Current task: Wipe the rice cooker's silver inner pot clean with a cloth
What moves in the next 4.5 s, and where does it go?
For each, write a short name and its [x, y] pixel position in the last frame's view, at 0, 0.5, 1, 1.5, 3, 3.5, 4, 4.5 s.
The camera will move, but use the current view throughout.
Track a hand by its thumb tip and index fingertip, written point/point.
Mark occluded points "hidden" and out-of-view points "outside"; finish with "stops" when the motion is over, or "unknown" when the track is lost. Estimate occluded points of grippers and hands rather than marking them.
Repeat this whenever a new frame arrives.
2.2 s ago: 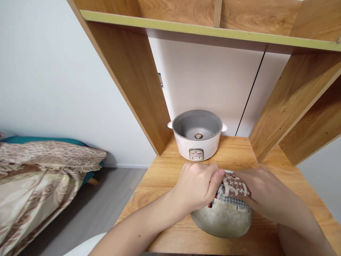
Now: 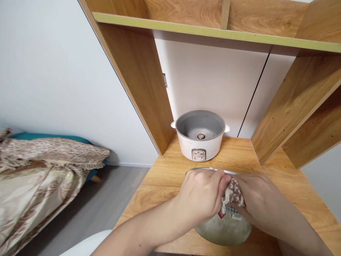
silver inner pot: [223, 221] [223, 219] [223, 217] [225, 215] [224, 212] [224, 216] [224, 215] [224, 212]
brown and white patterned cloth: [232, 196] [231, 195] [231, 191] [234, 189] stops
left hand: [225, 175]/[220, 191] [225, 174]/[220, 188] [222, 171]/[218, 186] [222, 168]/[217, 186] [222, 169]/[217, 187] [226, 174]/[221, 188] stops
right hand: [228, 188]/[230, 201] [227, 186]/[230, 197] [226, 185]/[230, 194] [232, 181]/[234, 193] [229, 185]/[233, 192] [228, 186]/[233, 195] [228, 188]/[234, 196] [227, 188]/[236, 195]

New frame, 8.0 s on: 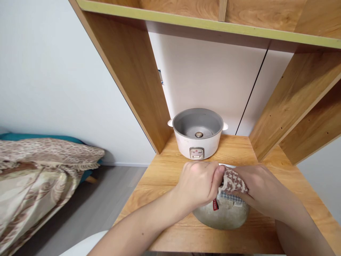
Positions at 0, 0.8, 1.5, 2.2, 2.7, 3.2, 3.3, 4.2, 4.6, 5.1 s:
right hand: [226, 181]/[233, 189] [225, 184]/[233, 189] [225, 185]/[231, 190] [230, 188]/[233, 189] [232, 188]/[237, 186] [228, 185]/[234, 189] [229, 184]/[236, 189] [228, 183]/[235, 191] [230, 181]/[238, 189] [227, 184]/[237, 192]

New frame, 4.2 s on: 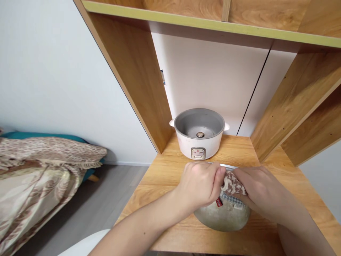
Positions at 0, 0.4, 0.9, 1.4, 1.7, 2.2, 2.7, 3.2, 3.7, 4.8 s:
brown and white patterned cloth: [233, 187] [236, 185] [235, 189] [238, 186] [238, 185] [236, 188] [231, 195] stops
left hand: [220, 166]/[215, 182] [220, 165]/[214, 181] [221, 168]/[216, 184] [221, 166]/[215, 183] [221, 166]/[215, 182] [223, 168]/[216, 184] [224, 173]/[220, 188] stops
right hand: [229, 184]/[237, 192] [232, 182]/[240, 190] [229, 185]/[238, 194] [231, 186]/[239, 192] [231, 185]/[238, 190] [230, 186]/[238, 192] [235, 186]/[238, 198] stops

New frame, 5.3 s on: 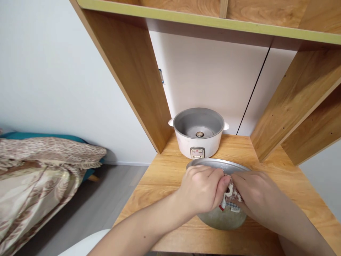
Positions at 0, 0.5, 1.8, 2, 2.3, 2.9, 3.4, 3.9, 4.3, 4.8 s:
silver inner pot: [221, 212] [221, 210] [221, 209] [221, 209] [221, 209] [222, 207] [221, 206] [221, 211] [220, 204] [220, 206]
brown and white patterned cloth: [232, 196] [233, 190] [230, 189] [230, 189] [230, 190] [233, 188] [233, 188] [230, 193] [232, 186] [229, 186]
left hand: [224, 174]/[219, 189] [224, 171]/[218, 186] [222, 168]/[216, 185] [223, 168]/[217, 186] [223, 168]/[216, 185] [223, 168]/[217, 185] [221, 167]/[216, 185] [222, 171]/[217, 187] [220, 165]/[215, 182] [220, 166]/[215, 182]
right hand: [235, 186]/[236, 198] [226, 187]/[239, 195] [228, 184]/[234, 193] [229, 183]/[235, 193] [228, 185]/[235, 193] [226, 185]/[240, 194] [227, 186]/[238, 194] [231, 186]/[236, 199] [228, 181]/[239, 192] [229, 180]/[236, 192]

